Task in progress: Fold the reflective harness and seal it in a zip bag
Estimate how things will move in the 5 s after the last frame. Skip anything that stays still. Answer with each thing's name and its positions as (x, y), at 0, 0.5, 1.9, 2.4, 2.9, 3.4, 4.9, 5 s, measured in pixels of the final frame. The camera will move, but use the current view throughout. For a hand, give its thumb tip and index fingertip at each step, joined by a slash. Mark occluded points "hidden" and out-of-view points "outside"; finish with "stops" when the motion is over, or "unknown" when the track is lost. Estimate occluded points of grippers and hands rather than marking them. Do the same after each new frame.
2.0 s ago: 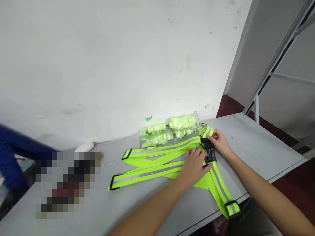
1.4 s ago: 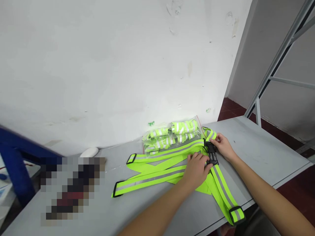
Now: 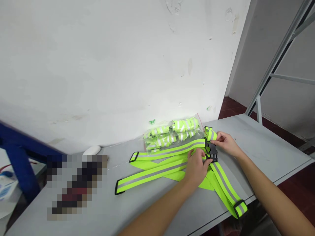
neon yellow reflective harness: (182, 167) (182, 165) (182, 167) (186, 170) (187, 169) (186, 161) (195, 169) (192, 168)
left hand: (209, 159)/(204, 158) (215, 164)/(211, 156) (217, 164)/(213, 157) (229, 192)/(229, 182) (227, 185)/(228, 174) (234, 203)/(239, 180) (180, 181)/(178, 165) (182, 180)/(180, 163)
right hand: (211, 141)/(218, 142) (210, 141)/(217, 141) (209, 145)/(214, 144) (213, 135)/(215, 133) (210, 134)/(214, 132) (212, 125)/(211, 123) (223, 154)/(217, 155) (225, 158)/(214, 156)

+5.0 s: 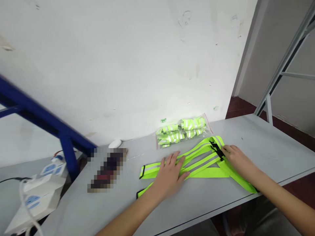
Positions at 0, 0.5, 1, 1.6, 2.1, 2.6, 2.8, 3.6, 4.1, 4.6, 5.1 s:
neon yellow reflective harness: (198, 162) (187, 164) (198, 172) (204, 169) (208, 170) (204, 172) (207, 177) (202, 169) (198, 165) (192, 166) (193, 167)
left hand: (189, 171)/(187, 157) (220, 154)/(215, 143) (217, 149)/(213, 144) (218, 143)/(214, 136) (210, 155)/(209, 152) (192, 166)/(200, 162) (222, 169)/(220, 156) (225, 162)/(225, 149) (228, 168)/(227, 159) (228, 163)/(224, 163) (229, 168)/(225, 161)
right hand: (230, 155)/(220, 153) (233, 173)/(230, 158) (235, 170)/(233, 164) (230, 160)/(232, 153) (233, 150)/(233, 147) (222, 154)/(226, 145) (225, 156)/(230, 144) (252, 183)/(251, 163) (255, 157)/(263, 164) (226, 141)/(227, 146) (227, 151)/(224, 141)

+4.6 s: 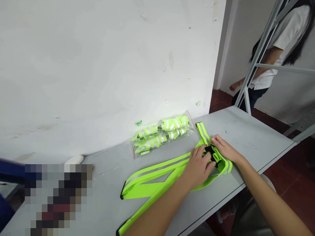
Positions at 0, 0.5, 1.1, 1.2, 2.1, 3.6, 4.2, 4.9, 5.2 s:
neon yellow reflective harness: (177, 173) (178, 173) (173, 182) (172, 183) (170, 176) (178, 175) (175, 178) (172, 175) (187, 158)
left hand: (214, 162)/(211, 162) (216, 168)/(211, 159) (227, 181)/(221, 163) (227, 184)/(222, 167) (222, 179)/(217, 158) (209, 156)/(199, 148) (205, 147)/(202, 140) (211, 177)/(197, 147) (182, 165)/(184, 148)
right hand: (211, 139)/(212, 144) (213, 150)/(209, 138) (208, 148)/(212, 151) (207, 143)/(210, 146) (207, 125)/(209, 121) (208, 162)/(205, 144) (202, 162)/(204, 156) (205, 149)/(205, 146) (214, 144)/(211, 142)

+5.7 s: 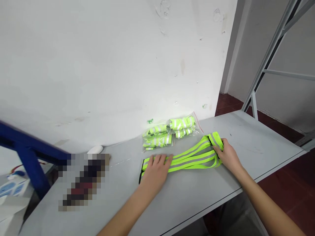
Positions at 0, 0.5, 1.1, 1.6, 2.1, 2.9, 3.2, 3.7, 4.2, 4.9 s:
neon yellow reflective harness: (186, 159) (174, 170) (173, 164) (170, 165) (172, 164) (175, 164) (177, 163) (178, 162) (174, 163) (179, 157)
left hand: (162, 167)/(171, 156) (214, 168)/(208, 155) (211, 178)/(209, 150) (209, 172)/(206, 154) (209, 171)/(207, 169) (210, 183)/(218, 178) (213, 190)/(219, 190) (216, 178)/(216, 183) (205, 161)/(204, 153) (219, 172)/(215, 185)
right hand: (214, 146)/(217, 143) (206, 148)/(205, 144) (205, 154)/(205, 148) (210, 158)/(212, 144) (212, 162)/(212, 148) (215, 152)/(208, 146) (215, 158)/(208, 151) (212, 158)/(206, 150) (206, 158)/(210, 153) (204, 142)/(206, 143)

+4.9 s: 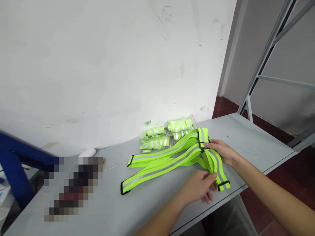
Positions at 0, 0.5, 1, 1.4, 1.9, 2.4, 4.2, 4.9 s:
neon yellow reflective harness: (178, 159) (175, 164) (176, 165) (175, 166) (174, 166) (175, 166) (174, 166) (184, 160)
left hand: (218, 173)/(214, 187) (204, 164)/(203, 162) unknown
right hand: (203, 144)/(205, 145) (204, 159)/(209, 158) (201, 158)/(206, 159) (201, 157)/(208, 155) (199, 159)/(207, 156) (199, 158)/(201, 159) (200, 152)/(197, 153) (204, 149)/(200, 150)

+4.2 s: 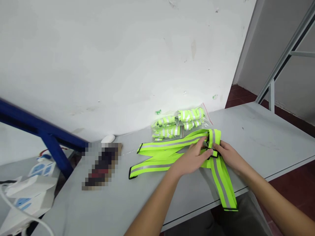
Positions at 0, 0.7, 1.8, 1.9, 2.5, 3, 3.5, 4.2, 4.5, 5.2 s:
neon yellow reflective harness: (185, 155) (194, 149) (196, 151) (196, 151) (199, 150) (201, 150) (194, 152) (195, 149) (196, 149) (188, 151)
left hand: (211, 155)/(206, 139) (166, 160)/(179, 149) (143, 165)/(143, 162) (143, 165)/(144, 160) (151, 180)/(148, 171) (145, 168)/(146, 166) (231, 159)/(225, 137) (224, 160)/(229, 138) (221, 153)/(226, 140) (217, 147)/(222, 142)
right hand: (211, 143)/(207, 143) (216, 140)/(211, 140) (214, 142)/(211, 141) (214, 142)/(211, 141) (219, 139)/(220, 140) (219, 140)/(220, 141) (218, 137)/(218, 138) (221, 138)/(216, 141) (220, 139)/(216, 143) (221, 137)/(223, 145)

